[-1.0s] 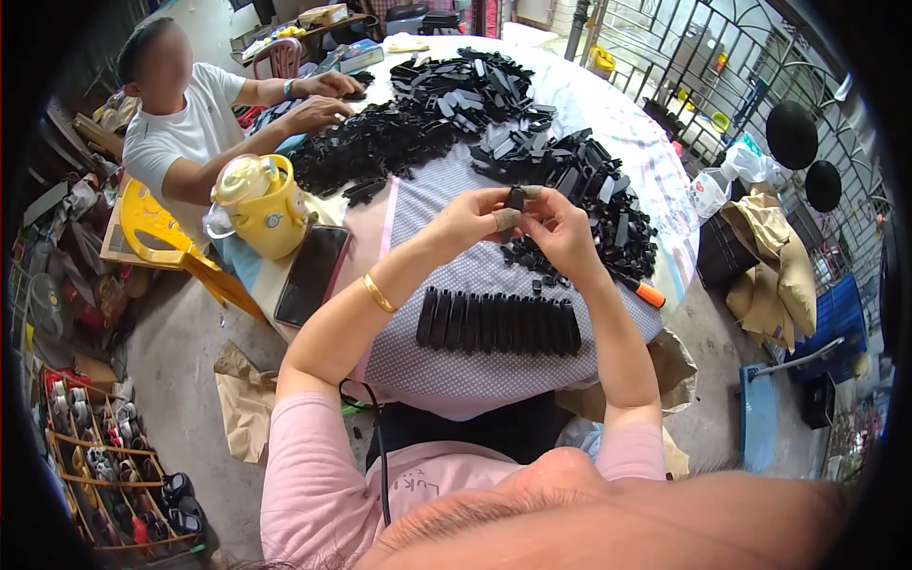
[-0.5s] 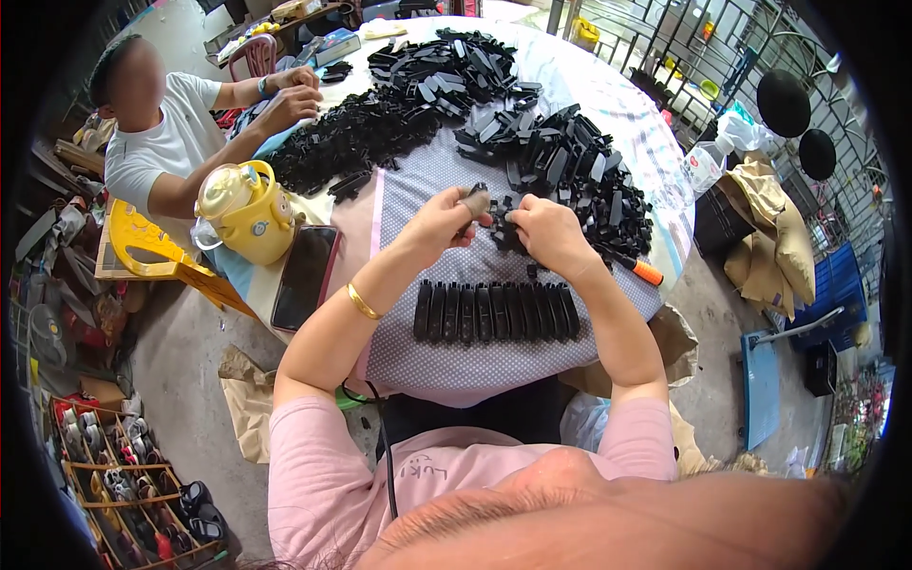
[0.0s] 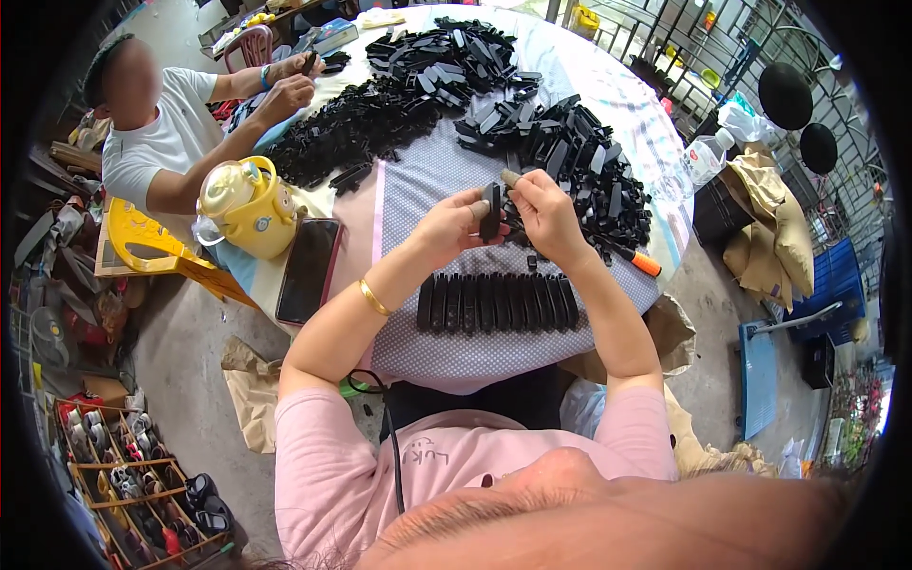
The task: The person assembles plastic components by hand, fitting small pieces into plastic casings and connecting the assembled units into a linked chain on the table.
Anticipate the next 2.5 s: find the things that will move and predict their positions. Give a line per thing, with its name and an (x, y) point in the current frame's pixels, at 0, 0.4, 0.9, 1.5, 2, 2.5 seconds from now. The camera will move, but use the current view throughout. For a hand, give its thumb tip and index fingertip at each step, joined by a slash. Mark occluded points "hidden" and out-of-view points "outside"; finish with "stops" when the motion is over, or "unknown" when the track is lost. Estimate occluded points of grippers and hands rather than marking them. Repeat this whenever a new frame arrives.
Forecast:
long black plastic casing: (490, 212) (498, 216) (493, 213) (402, 255) (413, 300) (414, 300)
long black plastic casing: hidden hidden hidden hidden (543, 155) (470, 199)
left hand: (483, 202)/(496, 199) (493, 205)/(504, 199) (489, 202)/(501, 189) (410, 248)/(410, 231) (415, 275)/(414, 254) (466, 181)/(475, 180)
right hand: (515, 193)/(508, 183) (511, 200)/(513, 191) (507, 212)/(504, 202) (541, 173)/(562, 150) (554, 167)/(553, 150) (504, 209)/(509, 201)

